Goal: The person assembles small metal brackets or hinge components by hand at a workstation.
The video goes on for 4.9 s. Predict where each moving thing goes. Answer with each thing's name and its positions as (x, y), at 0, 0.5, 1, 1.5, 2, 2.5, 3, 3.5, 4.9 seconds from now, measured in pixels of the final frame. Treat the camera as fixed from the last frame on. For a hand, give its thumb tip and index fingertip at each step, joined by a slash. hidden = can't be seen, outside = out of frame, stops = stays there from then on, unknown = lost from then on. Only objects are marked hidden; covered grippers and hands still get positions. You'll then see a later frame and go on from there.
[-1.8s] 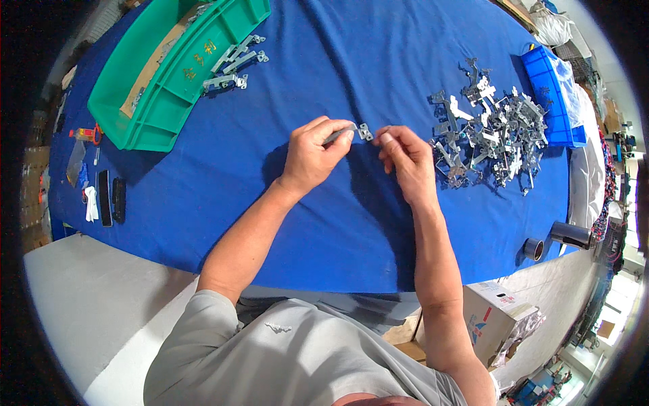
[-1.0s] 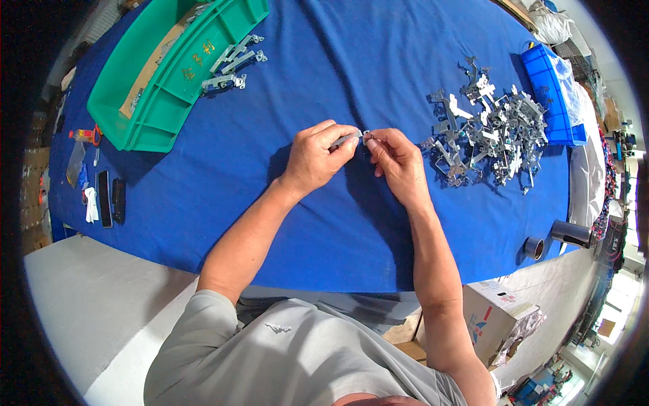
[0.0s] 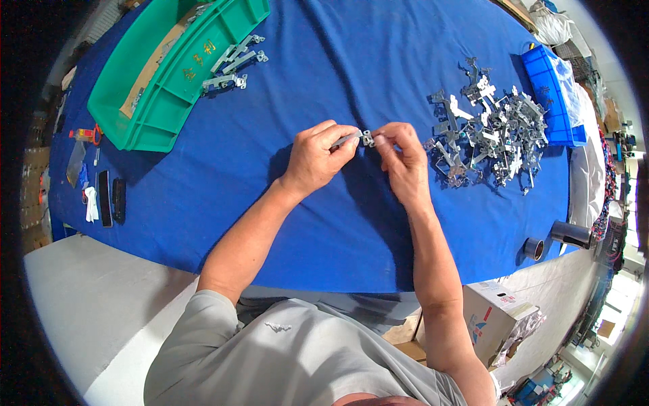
silver metal bracket: (352, 136) (349, 131) (351, 133) (349, 130) (346, 128) (351, 135) (348, 128) (350, 134) (331, 133)
small thin metal tool: hidden hidden (381, 137) hidden hidden hidden hidden hidden (361, 142)
left hand: (354, 138)/(354, 130) (349, 132)/(350, 126) (352, 136)/(353, 129) (349, 131)/(350, 124) (349, 132)/(350, 124) (350, 134)/(351, 127) (347, 130)/(348, 123) (352, 135)/(353, 128) (337, 121)/(345, 114)
right hand: (375, 140)/(376, 136) (369, 144)/(365, 144) (386, 132)/(382, 132) (371, 141)/(366, 142) (384, 134)/(378, 136) (369, 141)/(366, 140) (372, 141)/(367, 145) (370, 142)/(368, 135) (365, 144)/(363, 141)

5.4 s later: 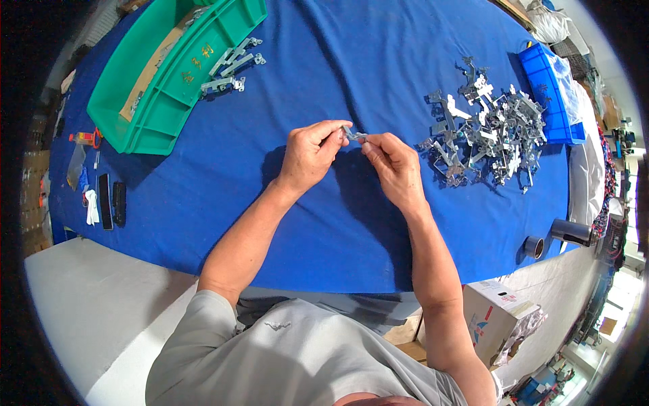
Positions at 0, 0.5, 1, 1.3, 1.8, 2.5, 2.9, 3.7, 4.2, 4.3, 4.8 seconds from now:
left hand: (342, 129)/(350, 122) (354, 142)/(351, 134) (353, 142)/(349, 133) (353, 139)/(349, 133) (355, 145)/(352, 138) (353, 141)/(350, 133) (356, 144)/(351, 137) (344, 138)/(338, 133) (348, 143)/(343, 137) (349, 145)/(345, 138) (344, 139)/(339, 133)

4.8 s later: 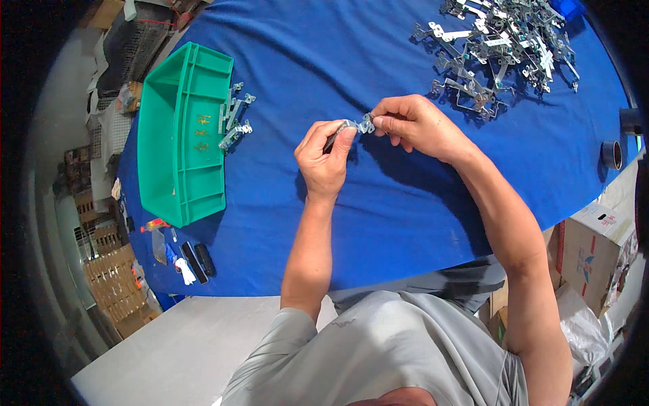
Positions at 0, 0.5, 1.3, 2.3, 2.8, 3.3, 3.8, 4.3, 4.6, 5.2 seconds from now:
silver metal bracket: (348, 126) (351, 127) (347, 124) (346, 124) (349, 125) (360, 130) (347, 124) (350, 125) stops
left hand: (353, 127)/(347, 123) (358, 128)/(353, 124) (351, 125)/(347, 122) (355, 127)/(350, 123) (354, 127)/(349, 124) (365, 131)/(359, 129) (353, 127)/(348, 126) (357, 128)/(351, 126) stops
right hand: (375, 120)/(376, 127) (376, 123)/(373, 127) (378, 126)/(376, 130) (381, 107)/(377, 115) (378, 124)/(375, 127) (373, 116)/(368, 122) (377, 123)/(375, 130) stops

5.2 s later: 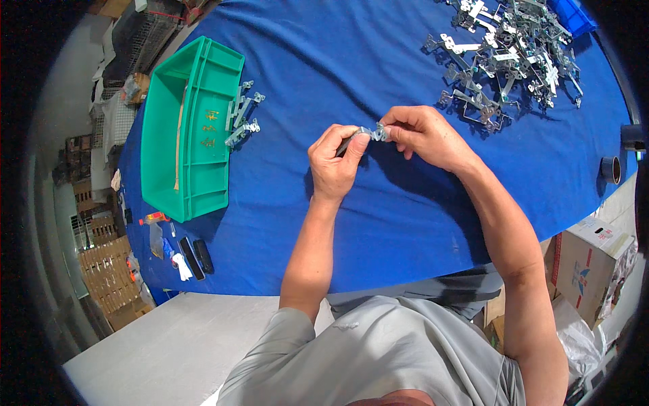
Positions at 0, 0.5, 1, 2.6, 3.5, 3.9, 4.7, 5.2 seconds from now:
small thin metal tool: hidden (390, 99) hidden hidden hidden (385, 113) (382, 111) (378, 125)
right hand: (386, 130)/(382, 134) (389, 112)/(383, 119) (387, 131)/(383, 135) (383, 129)/(381, 126) (384, 130)/(381, 125) (389, 116)/(385, 116) (386, 119)/(385, 115) (383, 132)/(382, 132)

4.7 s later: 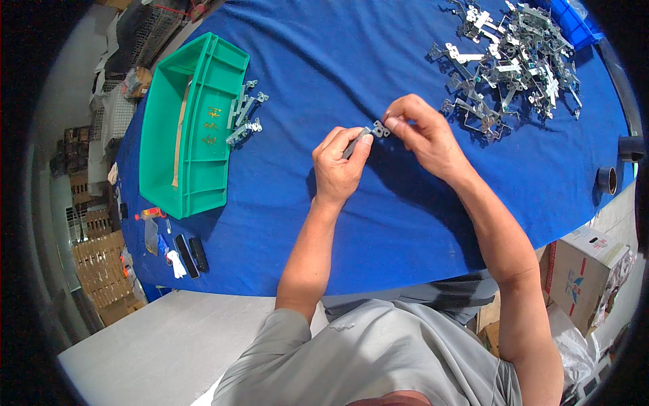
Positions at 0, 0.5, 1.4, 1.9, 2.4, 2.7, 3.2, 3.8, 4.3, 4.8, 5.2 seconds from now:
small thin metal tool: (384, 117) (380, 130) (379, 131) (383, 121) (380, 131) (379, 131) (379, 130) (383, 119) (383, 130) (392, 108) (380, 131)
right hand: (388, 125)/(387, 120) (384, 137)/(383, 137) (383, 135)/(383, 138) (387, 122)/(388, 118) (384, 135)/(383, 137) (383, 131)/(384, 130) (384, 135)/(385, 138) (388, 121)/(387, 117) (385, 134)/(385, 136) (392, 118)/(390, 119) (385, 136)/(384, 137)

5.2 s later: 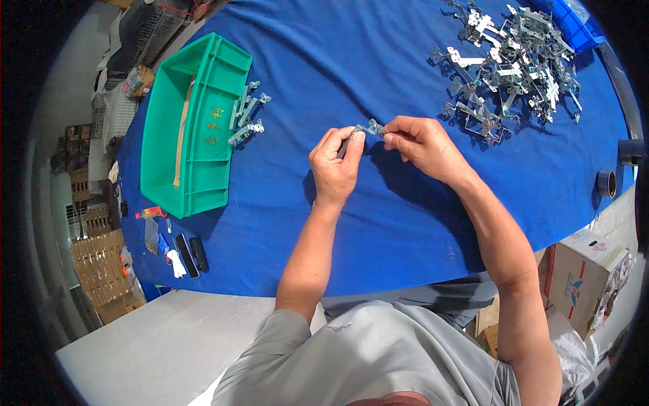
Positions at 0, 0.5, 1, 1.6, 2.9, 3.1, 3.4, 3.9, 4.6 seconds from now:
silver metal bracket: (358, 130) (371, 138) (291, 123) (246, 143) stops
silver metal bracket: (469, 61) (469, 61) (469, 61) (469, 61) (445, 34) (432, 31) (369, 54) (356, 125) (345, 129)
small thin metal tool: (381, 133) hidden hidden hidden hidden hidden (372, 119) (375, 123) (374, 130)
left hand: (359, 133)/(357, 131) (376, 138)/(372, 134) (297, 128)/(289, 129) (421, 69)/(419, 51) (444, 32)/(438, 28) (419, 20)/(427, 21) (357, 61)/(367, 55) (350, 133)/(354, 120) (343, 126)/(353, 124)
right hand: (386, 138)/(385, 140) (400, 116)/(398, 119) (391, 118)/(394, 121) (374, 125)/(376, 122) (372, 125)/(373, 124) (373, 125)/(376, 123) (376, 123)/(380, 122) (382, 129)/(381, 125) (382, 135)/(378, 130)

